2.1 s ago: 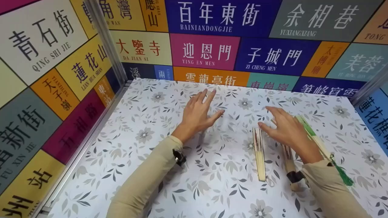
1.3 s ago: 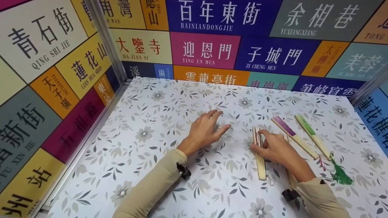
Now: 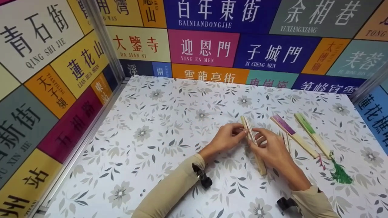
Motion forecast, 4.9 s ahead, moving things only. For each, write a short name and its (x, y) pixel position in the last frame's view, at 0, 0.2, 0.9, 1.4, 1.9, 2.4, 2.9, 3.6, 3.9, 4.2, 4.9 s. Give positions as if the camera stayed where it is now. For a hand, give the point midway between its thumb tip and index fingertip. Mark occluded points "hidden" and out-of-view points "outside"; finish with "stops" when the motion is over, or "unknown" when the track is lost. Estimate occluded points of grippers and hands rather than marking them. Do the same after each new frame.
white floral bamboo folding fan: (253, 144) (251, 139) (247, 123) (244, 119) (244, 119) (243, 118) (245, 116) (245, 113) (245, 111) (245, 110) (244, 104)
left hand: (253, 128) (252, 122) (246, 112) (244, 110) (243, 111) (241, 111) (240, 110) (236, 107) (233, 106) (232, 105) (227, 101)
right hand: (254, 133) (253, 128) (252, 121) (250, 117) (251, 117) (252, 117) (256, 115) (260, 113) (262, 113) (263, 112) (268, 110)

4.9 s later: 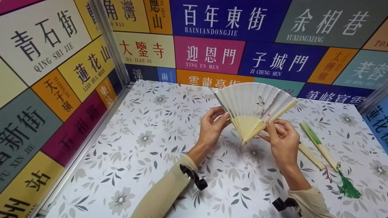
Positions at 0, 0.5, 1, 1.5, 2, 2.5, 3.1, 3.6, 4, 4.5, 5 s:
white floral bamboo folding fan: (249, 113) (249, 110) (248, 107) (248, 104) (247, 102) (247, 100) (247, 99) (248, 98) (246, 97) (244, 96) (239, 94)
left hand: (231, 109) (228, 107) (224, 106) (222, 105) (220, 105) (220, 105) (219, 105) (218, 104) (217, 105) (214, 104) (210, 102)
right hand: (273, 120) (275, 119) (277, 117) (279, 116) (278, 116) (280, 116) (281, 117) (281, 116) (280, 117) (278, 118) (272, 115)

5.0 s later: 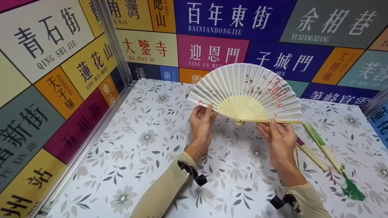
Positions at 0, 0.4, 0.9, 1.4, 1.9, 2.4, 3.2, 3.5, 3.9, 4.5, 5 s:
white floral bamboo folding fan: (242, 93) (228, 90) (205, 93) (194, 97) (189, 98) (185, 99) stops
left hand: (213, 101) (201, 98) (181, 102) (169, 104) (167, 105) (167, 105) (184, 103) (200, 107) (223, 115) (255, 133) (270, 143)
right hand: (276, 116) (260, 110) (236, 108) (222, 105) (217, 104) (219, 104) (233, 104) (240, 107) (259, 116) (287, 138) (299, 158)

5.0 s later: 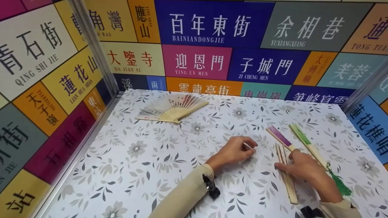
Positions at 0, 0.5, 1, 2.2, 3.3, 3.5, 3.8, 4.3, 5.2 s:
white floral bamboo folding fan: (286, 173) (285, 171) (269, 154) (233, 129) (233, 124) (232, 122) (232, 120) (232, 117) (233, 115)
left hand: (259, 146) (268, 148) (270, 135) (235, 122) (227, 119) (225, 118) (223, 116) (221, 114) (219, 114)
right hand: (287, 158) (283, 158) (269, 143) (242, 124) (248, 121) (250, 121) (253, 120) (255, 119) (256, 119)

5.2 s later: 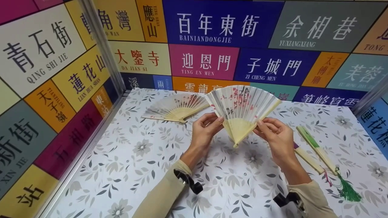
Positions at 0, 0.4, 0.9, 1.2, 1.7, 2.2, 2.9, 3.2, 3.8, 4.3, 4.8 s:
white floral bamboo folding fan: (239, 116) (239, 115) (239, 113) (239, 112) (238, 109) (238, 107) (239, 105) (238, 105) (238, 102) (238, 100) (237, 99)
left hand: (225, 114) (223, 114) (221, 113) (220, 112) (218, 110) (216, 110) (214, 110) (214, 110) (212, 109) stops
right hand: (263, 120) (264, 119) (265, 119) (266, 118) (267, 118) (268, 117) stops

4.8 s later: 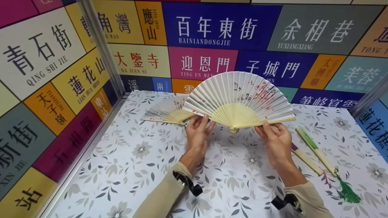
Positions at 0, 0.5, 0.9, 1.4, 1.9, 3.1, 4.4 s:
white floral bamboo folding fan: (236, 101) (234, 100) (232, 100) (232, 105) (230, 111) (228, 121) (229, 124)
left hand: (210, 111) (207, 111) (205, 111) (207, 114) (203, 116) (198, 122) (198, 121)
right hand: (269, 117) (266, 118) (263, 120) (262, 121) (259, 124) (255, 128) (257, 126)

